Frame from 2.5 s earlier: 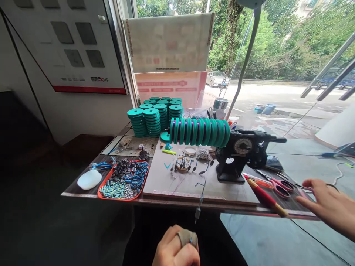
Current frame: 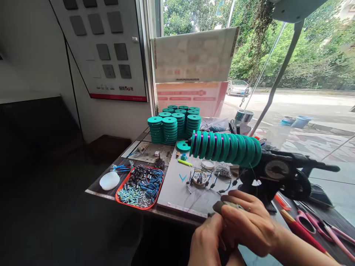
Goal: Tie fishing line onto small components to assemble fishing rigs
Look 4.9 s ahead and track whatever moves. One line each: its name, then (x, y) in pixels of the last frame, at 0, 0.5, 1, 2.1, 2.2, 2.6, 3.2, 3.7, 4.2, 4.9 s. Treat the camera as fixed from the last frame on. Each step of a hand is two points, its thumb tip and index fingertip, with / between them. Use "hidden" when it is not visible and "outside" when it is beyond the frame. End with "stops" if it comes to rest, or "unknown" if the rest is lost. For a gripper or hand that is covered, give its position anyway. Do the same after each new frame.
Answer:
fishing rig with dark weight and blue sleeves: hidden hidden hidden hidden hidden hidden hidden hidden (213, 224) (228, 233)
left hand: (232, 259)/(237, 243) (233, 260)/(236, 242) outside/(235, 251) (220, 225)/(226, 227) (225, 233)/(227, 236) (239, 239)/(225, 230) (239, 244)/(221, 234) (222, 251)/outside (219, 261)/(218, 263) outside
right hand: (231, 218)/(224, 222) (238, 224)/(232, 235) (238, 222)/(236, 236) unknown

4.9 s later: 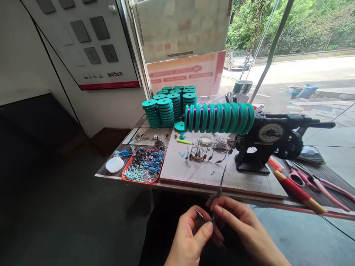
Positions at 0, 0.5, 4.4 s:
pink-handled scissors: (295, 174) (295, 174) (232, 234)
fishing rig with dark weight and blue sleeves: (219, 191) (219, 191) (212, 189)
left hand: (215, 222)/(210, 224) (216, 223)/(211, 227) (202, 218)/(204, 226)
right hand: (213, 206)/(212, 215) (211, 211)/(213, 221) (230, 248)/(250, 251)

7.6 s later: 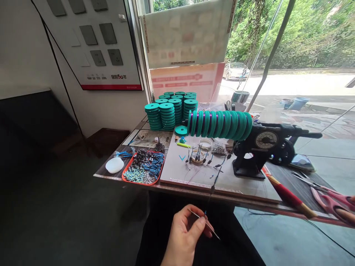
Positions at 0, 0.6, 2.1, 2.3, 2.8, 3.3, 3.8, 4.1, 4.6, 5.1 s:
fishing rig with dark weight and blue sleeves: (213, 189) (215, 190) (216, 189) (218, 189) (218, 192) (215, 188) (213, 185) (222, 183) (226, 179) (226, 182)
thin metal needle: (205, 224) (210, 226) (205, 218) (204, 212) (205, 209) (204, 207) (182, 190) (172, 182) (171, 162) (171, 162)
left hand: (207, 215)/(205, 219) (210, 216)/(208, 220) (214, 219)/(211, 224) (208, 213)/(206, 220) (205, 214)/(205, 218) (204, 212)/(203, 213) (219, 223)/(211, 231) (181, 189)/(181, 190) (212, 164)/(214, 159) (216, 164)/(217, 165)

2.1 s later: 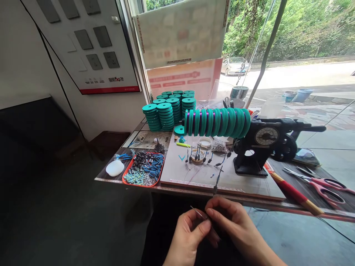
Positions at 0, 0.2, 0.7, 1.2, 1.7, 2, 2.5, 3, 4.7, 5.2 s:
fishing rig with dark weight and blue sleeves: (215, 189) (217, 189) (218, 191) (214, 188) (212, 185) (221, 182) (226, 178) (226, 180) (222, 187) (220, 178)
thin metal needle: (204, 220) (202, 214) (203, 210) (202, 208) (181, 192) (170, 184) (169, 165) stops
left hand: (213, 220)/(211, 225) (207, 214)/(206, 221) (204, 215)/(205, 219) (203, 214)/(203, 213) (218, 224)/(212, 231) (180, 190)/(180, 192) (210, 163)/(213, 158) (213, 164)/(215, 165) unknown
right hand: (206, 207)/(207, 215) (206, 208)/(207, 214) (208, 209)/(207, 214) (206, 208)/(205, 214) (211, 200)/(208, 203) (228, 196)/(224, 199) (235, 192)/(234, 197) (231, 195)/(230, 202) (200, 220)/(199, 228) unknown

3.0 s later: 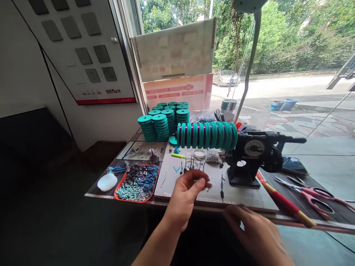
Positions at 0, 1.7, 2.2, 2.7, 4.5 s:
fishing rig with dark weight and blue sleeves: (222, 194) (218, 201) (215, 192) (212, 182) (209, 183)
small blue sleeve: (175, 169) (175, 169) (175, 169) (173, 172) (187, 222)
right hand: (227, 211)/(227, 219) (197, 240)/(196, 250) unknown

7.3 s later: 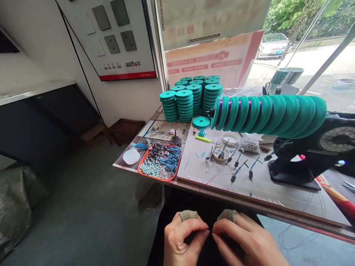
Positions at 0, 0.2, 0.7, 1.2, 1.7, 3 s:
fishing rig with dark weight and blue sleeves: (251, 174) (245, 181) (251, 174) (251, 174) (251, 174) (244, 182)
right hand: (218, 230)/(214, 237) (219, 228)/(215, 238) (219, 229)/(214, 239) (217, 227)/(216, 239) (219, 229)/(215, 239) (221, 223)/(221, 223)

